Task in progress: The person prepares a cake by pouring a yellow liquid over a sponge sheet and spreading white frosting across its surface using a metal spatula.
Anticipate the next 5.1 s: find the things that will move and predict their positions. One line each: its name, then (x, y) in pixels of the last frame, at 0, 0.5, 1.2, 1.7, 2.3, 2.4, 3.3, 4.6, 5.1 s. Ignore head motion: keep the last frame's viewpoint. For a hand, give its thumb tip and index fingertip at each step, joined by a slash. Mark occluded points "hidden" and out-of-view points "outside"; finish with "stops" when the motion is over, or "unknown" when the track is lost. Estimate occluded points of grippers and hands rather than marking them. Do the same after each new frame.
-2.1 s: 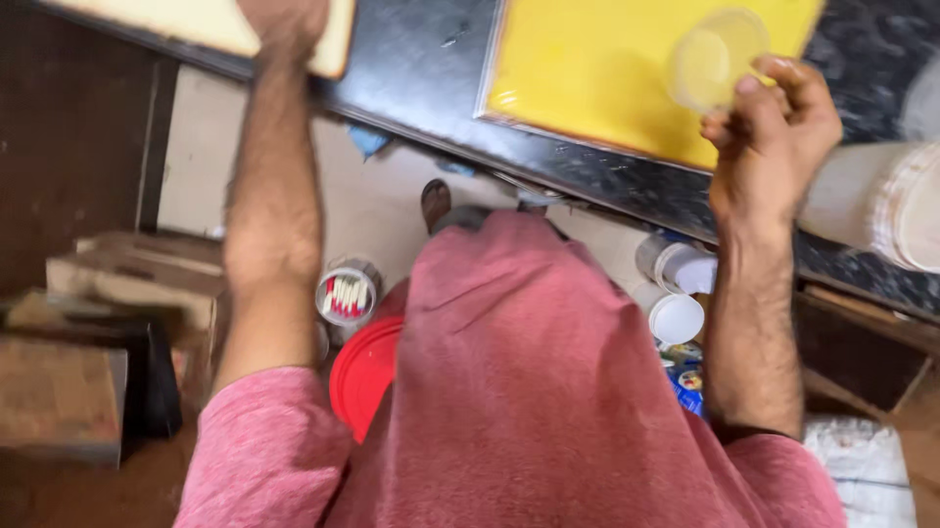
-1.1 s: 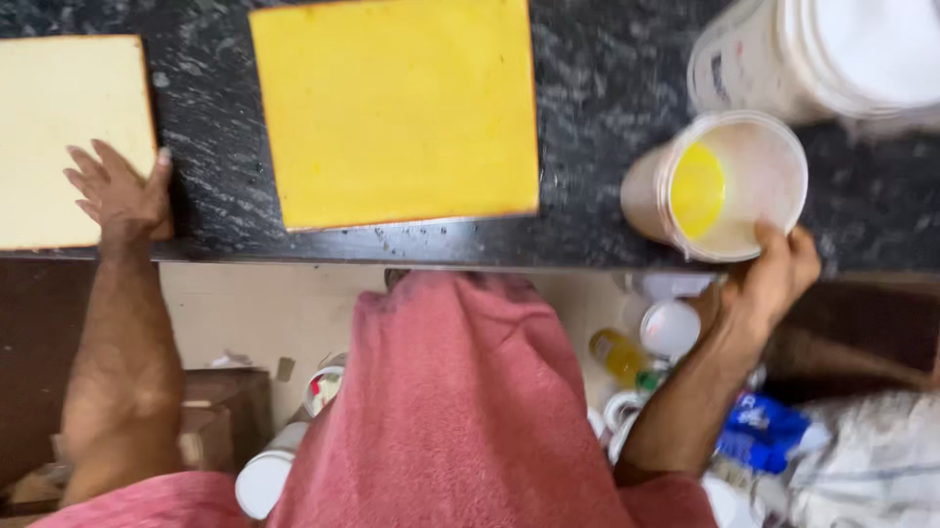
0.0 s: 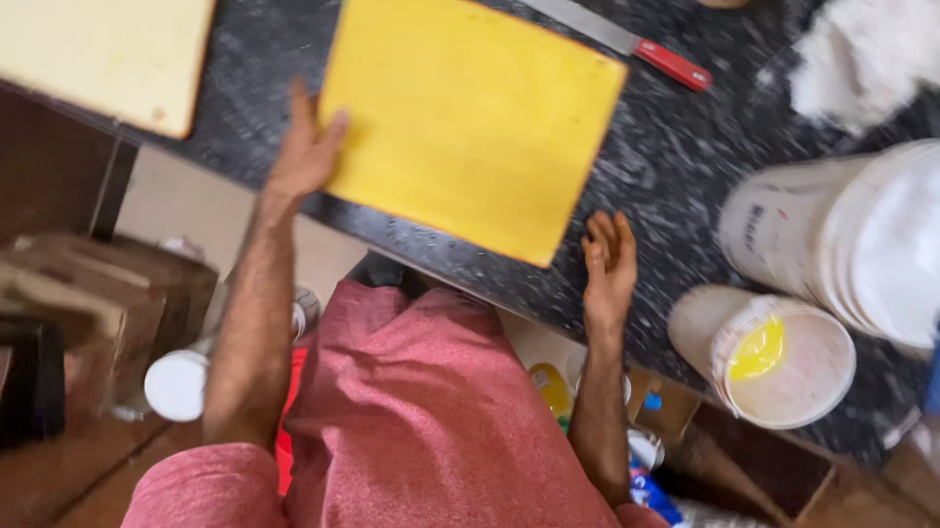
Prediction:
small white bucket of yellow syrup: (767, 356) (767, 356) (767, 356) (767, 356) (767, 356) (767, 356) (772, 343) (825, 358) (825, 358)
yellow sponge sheet on a board: (467, 125) (467, 138) (545, 122) stops
large white frosting bucket: (844, 242) (844, 242) (844, 242) (844, 242) (844, 242) (844, 242) (844, 242) (679, 210) (652, 237)
blue-handled metal spatula: (933, 384) (933, 384) (933, 384) (933, 384) (933, 384) (933, 384) (933, 384) (862, 368) (734, 355)
left hand: (344, 115)/(294, 79) (319, 134)/(268, 74) (128, 28)/outside (182, 14)/outside (186, 38)/outside (187, 43)/outside (406, 124)/(397, 108) (792, 239)/(785, 187) (719, 267)/(722, 224)
right hand: (596, 241)/(620, 214) (593, 235)/(605, 222) (173, 87)/(194, 28) (202, 98)/(230, 47) (292, 176)/(292, 146) (373, 241)/(373, 211) (754, 383)/(756, 378) (777, 396)/(805, 354) (686, 369)/(690, 336)

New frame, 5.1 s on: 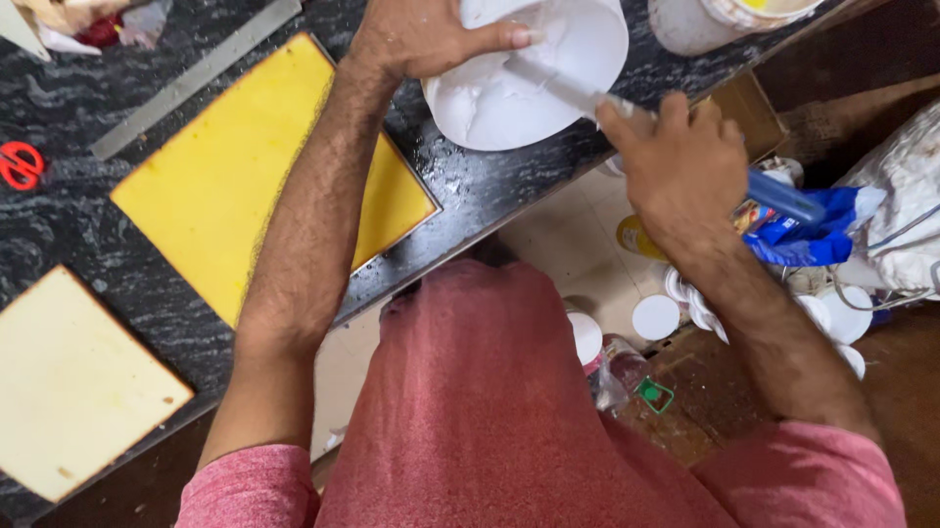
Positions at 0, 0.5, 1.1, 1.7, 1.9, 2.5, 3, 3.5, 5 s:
large white frosting bucket: (526, 62) (564, 24) outside stops
blue-handled metal spatula: (609, 107) (546, 191) (517, 53) (400, 121) (359, 139) (407, 73) (422, 23) (361, 104) (456, 2)
left hand: (525, 46)/(494, 4) outside (328, 174)/(329, 182) (163, 275)/(108, 294) (157, 274)/(99, 290) (145, 279)/(92, 296) (153, 284)/(97, 297) (145, 272)/(85, 286) (148, 275)/(90, 290)
right hand: (636, 145)/(603, 116) (555, 207)/(536, 193) (511, 168)/(502, 121) (397, 181)/(385, 150) (390, 202)/(362, 168) (439, 127)/(404, 101) (435, 94)/(418, 58) (371, 161)/(353, 126) (440, 80)/(460, 48)

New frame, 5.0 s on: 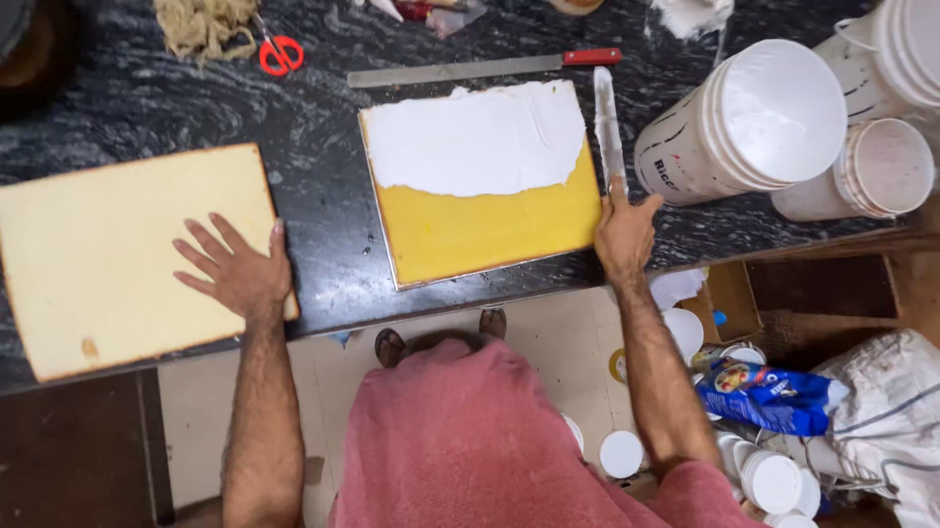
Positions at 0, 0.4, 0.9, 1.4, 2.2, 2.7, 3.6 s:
blue-handled metal spatula: (613, 158) (511, 191) (396, 215) (573, 101) (614, 170) (405, 200) (740, 140)
left hand: (278, 228)/(208, 216) (255, 246)/(184, 238) (236, 237)/(163, 224) (245, 237)/(173, 224) (259, 239)/(187, 227) (246, 237)/(176, 225) (280, 226)/(234, 218)
right hand: (603, 198)/(619, 186) (531, 232)/(521, 205) (430, 273)/(416, 234) (601, 109)/(580, 95) (604, 223)/(617, 201) (425, 247)/(428, 218) (707, 195)/(728, 166)

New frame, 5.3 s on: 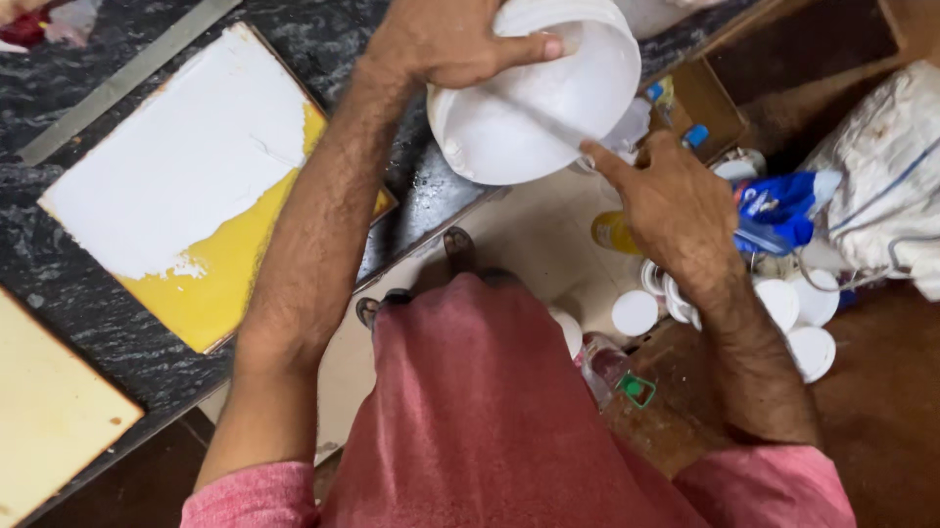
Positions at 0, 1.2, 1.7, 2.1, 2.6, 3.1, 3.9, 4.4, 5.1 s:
large white frosting bucket: (532, 91) (492, 60) outside stops
blue-handled metal spatula: (570, 138) (586, 198) (487, 189) (433, 148) (405, 146) (261, 309) (397, 134) (266, 294) (425, 150)
left hand: (553, 56)/(524, 14) (436, 19)/(427, 36) (225, 214)/(239, 212) (99, 357)/(57, 383) (132, 329)/(74, 349) (129, 329)/(74, 345) (117, 344)/(65, 368) (128, 329)/(70, 347) (131, 319)/(72, 343)
right hand: (624, 206)/(607, 141) (607, 254)/(588, 240) (535, 255)/(521, 225) (471, 196)/(458, 164) (439, 201)/(427, 167) (332, 341)/(299, 314) (440, 191)/(426, 161) (336, 322)/(310, 301) (465, 199)/(451, 169)

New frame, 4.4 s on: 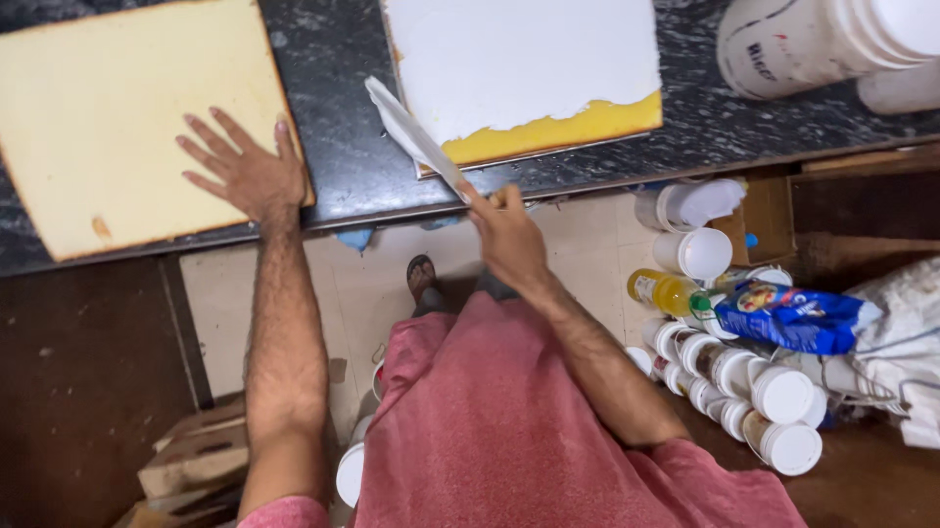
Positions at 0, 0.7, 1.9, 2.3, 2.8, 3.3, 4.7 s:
large white frosting bucket: (830, 41) (830, 41) (830, 41) outside (772, 101) (766, 89) outside
blue-handled metal spatula: (436, 158) (637, 114) (881, 149) (906, 260) (781, 174) (690, 236) (553, 166)
left hand: (281, 121)/(208, 108) (294, 113)/(219, 104) (436, 23)/outside outside (829, 100)/(815, 43) (756, 33)/(699, 22) (359, 244)/(323, 169)
right hand: (480, 217)/(469, 187) (641, 172)/(648, 141) (844, 245)/(867, 194) (858, 351)/(893, 310) (800, 243)/(790, 193) (703, 288)/(682, 277) (569, 219)/(566, 191)

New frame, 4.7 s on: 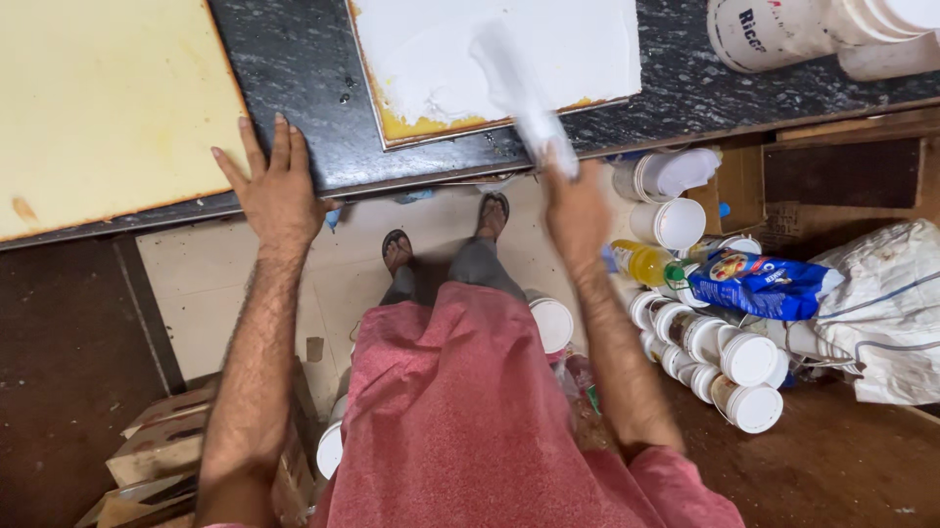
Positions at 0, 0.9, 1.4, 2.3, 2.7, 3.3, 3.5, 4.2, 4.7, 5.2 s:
blue-handled metal spatula: (538, 125) (521, 75) outside (323, 24) (435, 40) (440, 18) (449, 57) (427, 4) (446, 82) (446, 78)
left hand: (336, 208)/(292, 126) (315, 197)/(280, 123) (292, 177)/(273, 128) (277, 154)/(261, 117) (279, 149)/(265, 122) (292, 165)/(271, 139) (291, 153)/(272, 129) (292, 145)/(275, 125) (286, 149)/(286, 140) (289, 141)/(289, 134)
right hand: (554, 181)/(551, 151) (544, 177)/(555, 123) (635, 52)/(642, 10) (359, 97)/(359, 64) (493, 129)/(477, 95) (509, 39)/(494, 33) (529, 57)/(495, 51) (514, 20)/(481, 8) (528, 106)/(493, 93) (537, 79)/(488, 74)

